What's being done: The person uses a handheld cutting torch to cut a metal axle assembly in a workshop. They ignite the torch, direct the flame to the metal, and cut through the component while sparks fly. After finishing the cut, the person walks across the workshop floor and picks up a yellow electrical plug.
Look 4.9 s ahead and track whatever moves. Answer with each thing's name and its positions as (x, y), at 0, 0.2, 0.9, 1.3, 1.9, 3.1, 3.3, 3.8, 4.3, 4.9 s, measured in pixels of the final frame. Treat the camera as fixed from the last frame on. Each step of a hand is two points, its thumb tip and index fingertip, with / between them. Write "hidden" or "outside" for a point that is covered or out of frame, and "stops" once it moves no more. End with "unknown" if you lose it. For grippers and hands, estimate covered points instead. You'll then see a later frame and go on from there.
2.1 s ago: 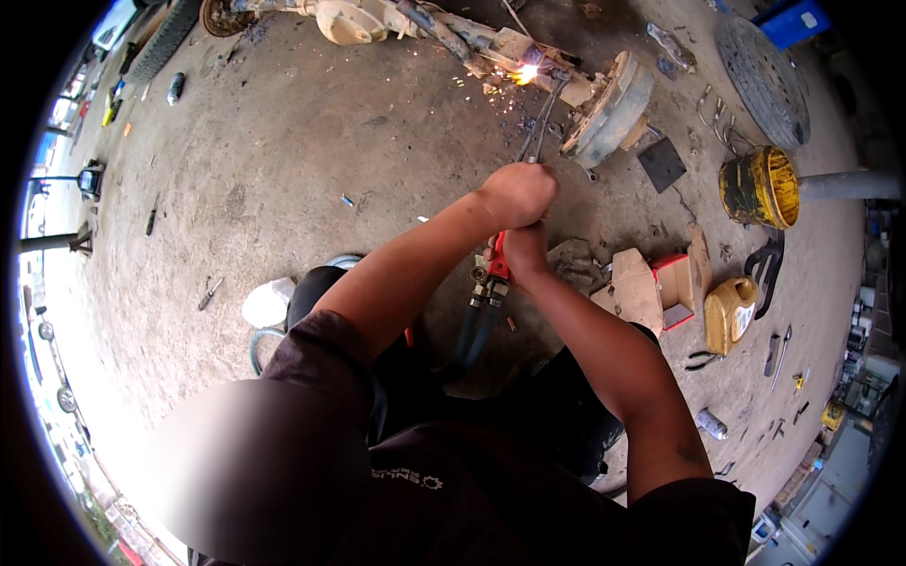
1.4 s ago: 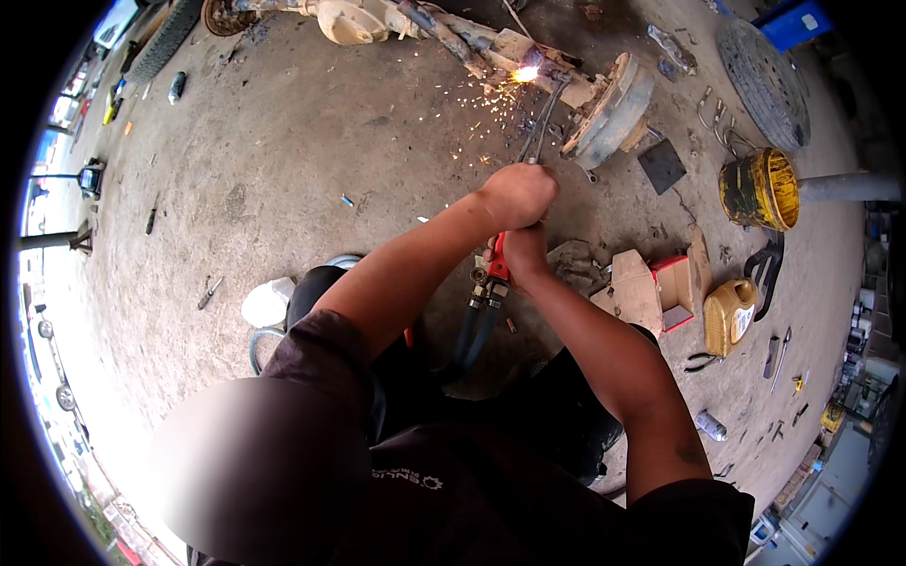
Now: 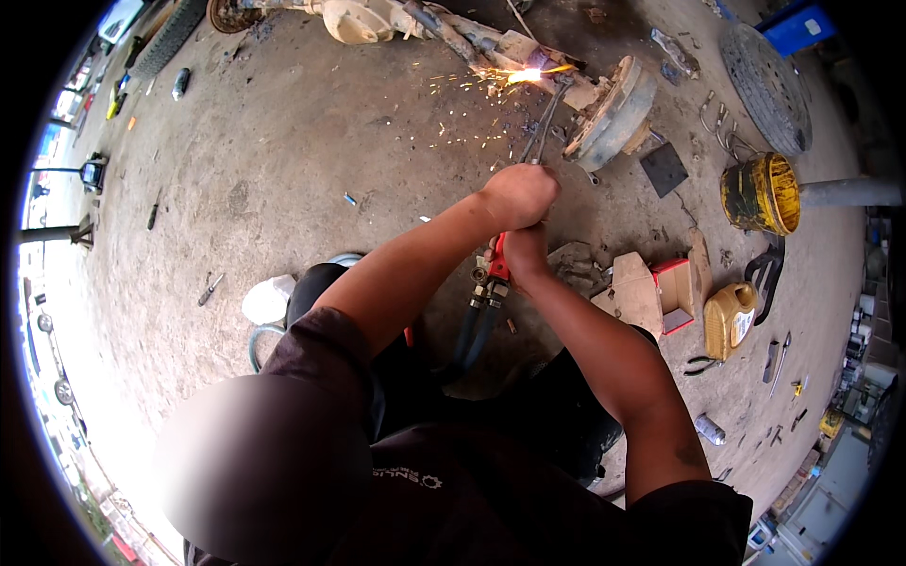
red-handled cutting torch: (501, 242) (499, 242) (499, 242) (500, 243) (503, 241) (502, 242) (504, 241) (510, 240) (615, 229) (492, 267)
left hand: (540, 218)/(538, 201) (539, 217)/(538, 201) (540, 217)/(537, 200) (539, 216)/(537, 201) (543, 209)/(541, 198) (540, 211)/(537, 198) (541, 208)/(540, 197) (552, 206)/(551, 198) (496, 246)/(494, 235) (522, 229)/(504, 213)
right hand: (505, 212)/(499, 221) (503, 214)/(498, 222) (502, 216)/(497, 225) (502, 216)/(497, 225) (507, 212)/(501, 220) (505, 214)/(499, 223) (508, 213)/(500, 221) (513, 213)/(511, 218) (615, 215)/(602, 226) (481, 238)/(485, 250)

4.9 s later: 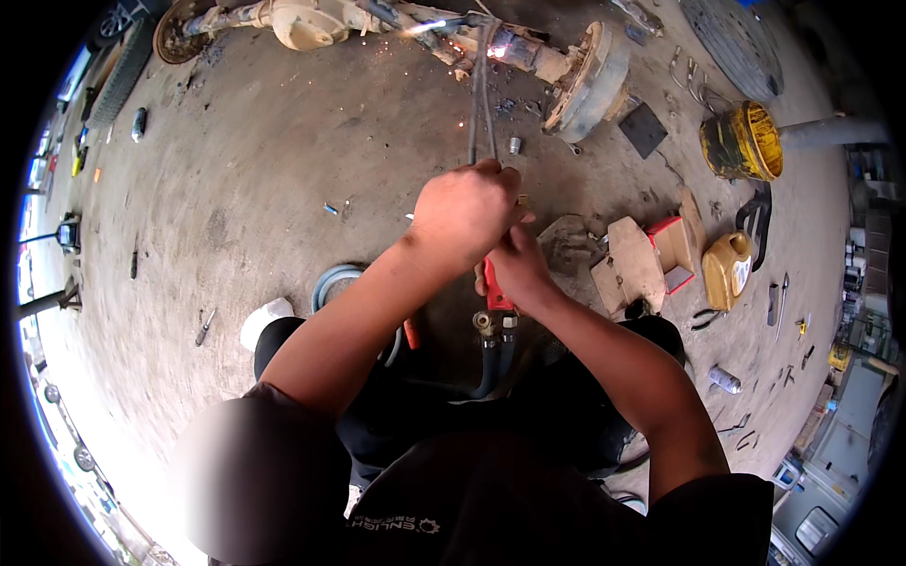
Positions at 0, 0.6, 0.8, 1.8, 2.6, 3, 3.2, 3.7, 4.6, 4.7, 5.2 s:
red-handled cutting torch: (494, 258) (449, 266) (453, 256) (565, 200) (551, 202) (532, 197) (541, 200) (565, 204) (626, 267) (614, 284) (620, 300)
left hand: (520, 214)/(498, 200) (475, 246)/(458, 231) (474, 235)/(470, 215) (515, 311)/(514, 302) (520, 320)/(519, 311) (526, 309)/(500, 295) (531, 314)/(495, 299) (542, 312)/(513, 296) (461, 332)/(450, 311) (453, 323)/(442, 301) (319, 335)/(298, 302)
right hand: (477, 229)/(482, 240) (428, 277)/(439, 278) (429, 267)/(439, 269) (534, 185)/(537, 204) (523, 193)/(530, 217) (507, 190)/(515, 220) (514, 186)/(522, 224) (540, 192)/(539, 210) (613, 264)/(615, 266) (602, 282)/(602, 285) (613, 287)/(613, 297)

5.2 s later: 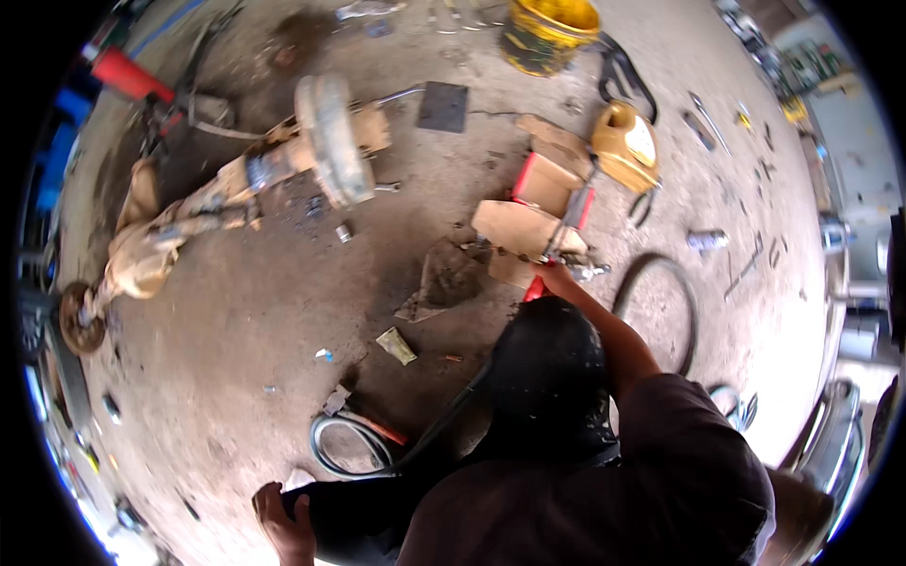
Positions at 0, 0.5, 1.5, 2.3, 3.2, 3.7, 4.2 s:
left hand: (305, 498)/(278, 486) (319, 503)/(301, 485) outside/(479, 562) outside (769, 256)/(749, 263) (769, 130)/(760, 133) (767, 76)/(760, 76)
right hand: (529, 263)/(536, 271) (554, 336)/(561, 308) (600, 534)/(606, 527) (738, 487)/(736, 471) (801, 417)/(791, 420) (833, 278)/(829, 278) (817, 212)/(815, 215)

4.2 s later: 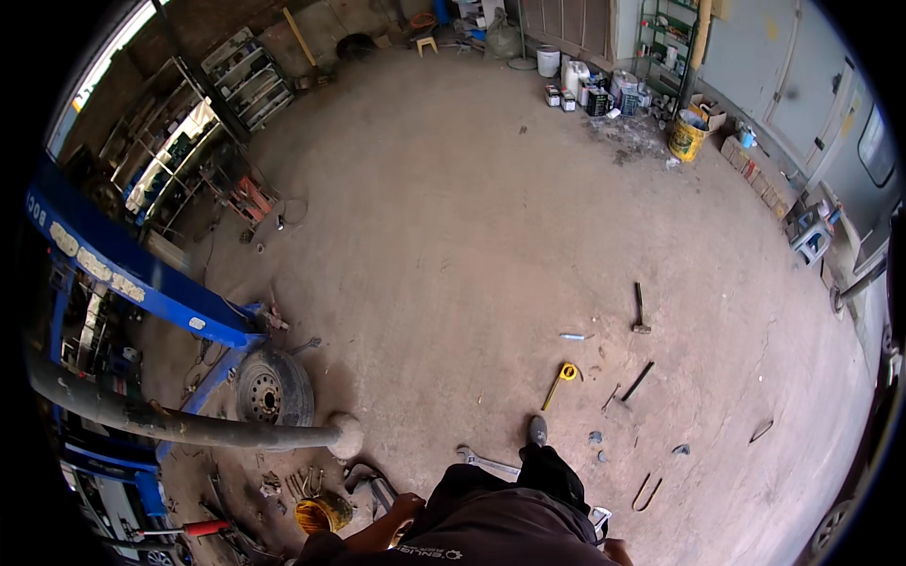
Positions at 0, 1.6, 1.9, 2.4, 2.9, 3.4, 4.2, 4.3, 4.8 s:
left hand: (424, 505)/(420, 505) (455, 187)/(451, 197) (435, 164)/(435, 169) (421, 101)/(420, 105) (422, 98)/(420, 102) (394, 68)/(394, 70) (389, 61)/(390, 62) (381, 58)/(383, 58) (374, 54)/(374, 56)
right hand: (606, 532)/(604, 534) (559, 115)/(559, 114) (532, 110)/(533, 111) (505, 87)/(505, 88) (479, 51)/(479, 51) (452, 53)/(452, 54) (436, 35)/(435, 36) (434, 41)/(437, 42) (420, 32)/(420, 33)

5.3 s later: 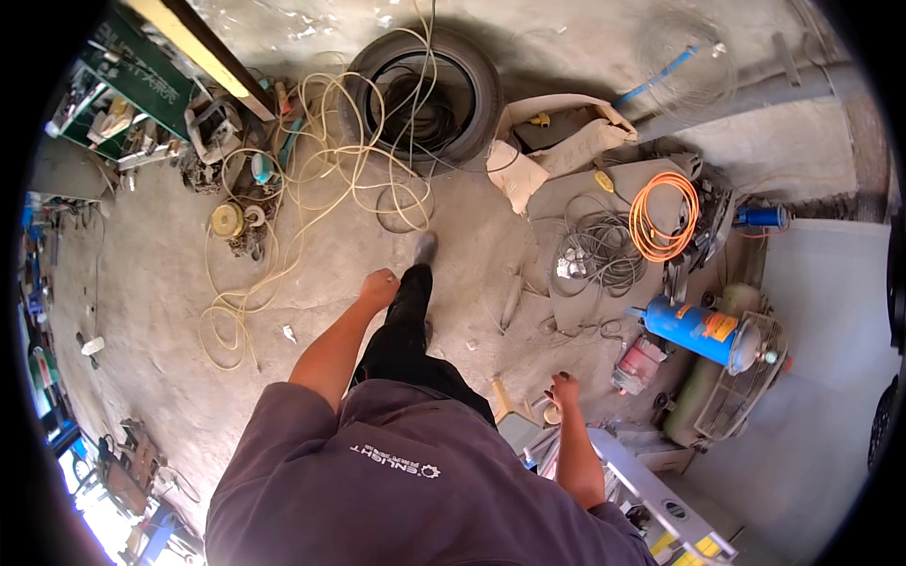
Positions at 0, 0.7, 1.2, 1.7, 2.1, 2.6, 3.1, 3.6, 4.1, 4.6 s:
tangled pale yellow hose: (304, 198) (319, 215) (321, 221) (217, 270) (265, 258) stops
black cable with yellow plug: (474, 170) (474, 170) (485, 167) (487, 176) (513, 135) (422, 203) (414, 389) (427, 425) (427, 454) (427, 369)
left hand: (396, 282)/(391, 284) (388, 168)/(356, 163) (365, 177)/(359, 176) (171, 262)/(151, 270) (434, 254)/(421, 245) (443, 216)/(466, 210) (464, 375)/(468, 381) (465, 426)/(448, 415) (499, 495)/(491, 484) (489, 519)/(483, 511)
right hand: (551, 376)/(555, 370) (524, 199)/(527, 205) (518, 160)/(519, 164) (519, 161)/(518, 165) (568, 129)/(563, 132) (508, 248)/(504, 240) (516, 228)/(512, 240) (512, 226)/(508, 242) (511, 249)/(522, 276) (519, 306)/(532, 312)

